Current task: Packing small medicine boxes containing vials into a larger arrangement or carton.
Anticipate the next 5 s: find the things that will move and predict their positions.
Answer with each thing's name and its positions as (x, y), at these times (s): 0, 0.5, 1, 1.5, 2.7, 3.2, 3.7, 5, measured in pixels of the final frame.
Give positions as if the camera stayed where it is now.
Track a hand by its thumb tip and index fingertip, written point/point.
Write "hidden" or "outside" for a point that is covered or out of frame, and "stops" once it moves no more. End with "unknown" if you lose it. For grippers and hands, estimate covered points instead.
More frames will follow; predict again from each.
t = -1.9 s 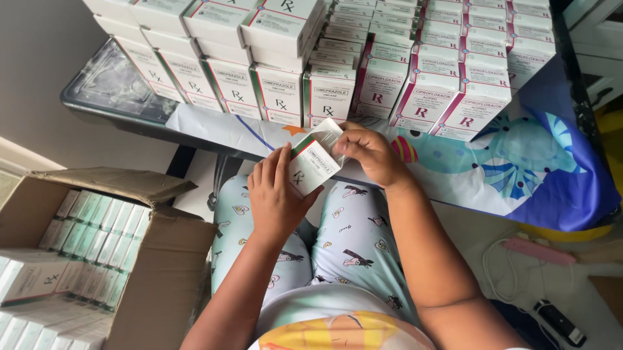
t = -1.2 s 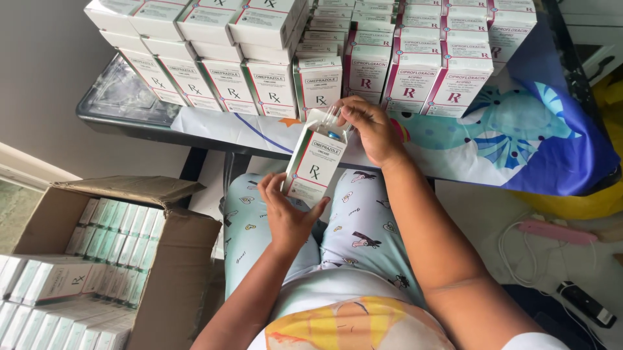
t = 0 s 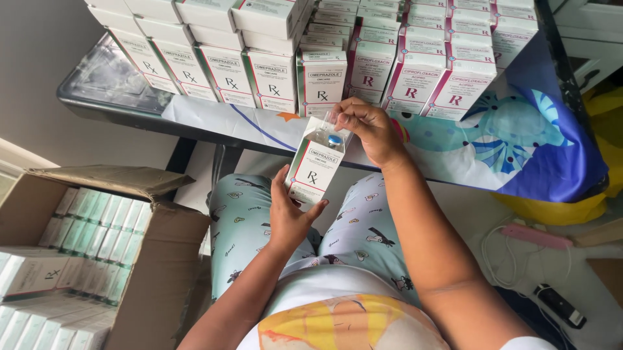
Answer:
left hand: (326, 204)/(284, 169) (322, 202)/(282, 171) (324, 203)/(282, 170) (323, 203)/(285, 171) (315, 200)/(274, 167) (309, 198)/(271, 166) (308, 198)/(270, 164) (318, 196)/(277, 164)
right hand: (343, 118)/(338, 127) (351, 102)/(345, 111) (349, 108)/(342, 116) (349, 105)/(341, 114) (342, 113)/(340, 107) (340, 119)/(346, 112) (345, 119)/(351, 115) (341, 124)/(337, 109)

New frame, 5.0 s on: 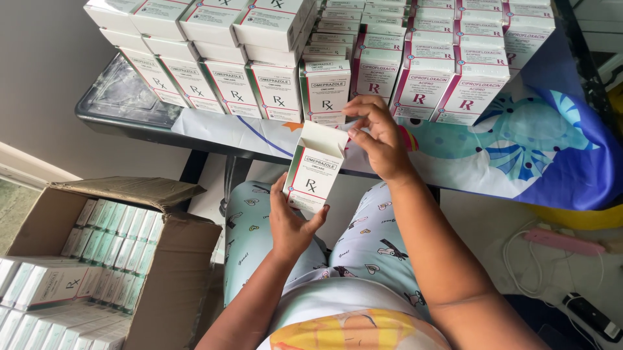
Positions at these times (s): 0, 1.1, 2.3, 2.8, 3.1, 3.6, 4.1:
white and green omeprazole box: (313, 176) (323, 172) (326, 173) (328, 175) (327, 175) (327, 176) (321, 175)
left hand: (326, 206)/(285, 174) (334, 207)/(291, 167) (334, 209)/(294, 168) (336, 210)/(297, 169) (336, 209)/(296, 169) stops
right hand: (348, 134)/(344, 119) (349, 144)/(346, 139) (343, 143)/(340, 137) (346, 143)/(339, 137) (347, 144)/(336, 141) (346, 146)/(339, 142) (350, 148)/(331, 138)

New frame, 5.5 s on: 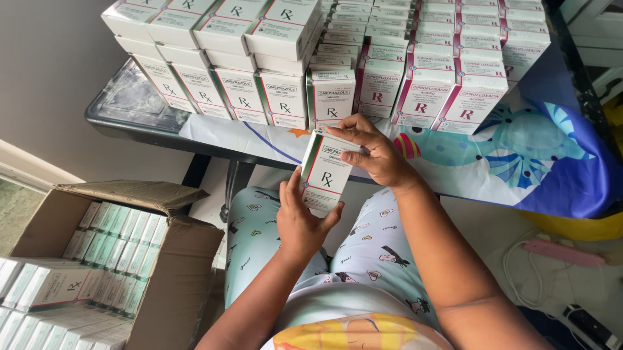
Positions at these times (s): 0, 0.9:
white and green omeprazole box: (328, 172) (301, 95)
left hand: (341, 205)/(295, 168) (324, 150)/(257, 112)
right hand: (341, 160)/(329, 135) (313, 103)/(311, 32)

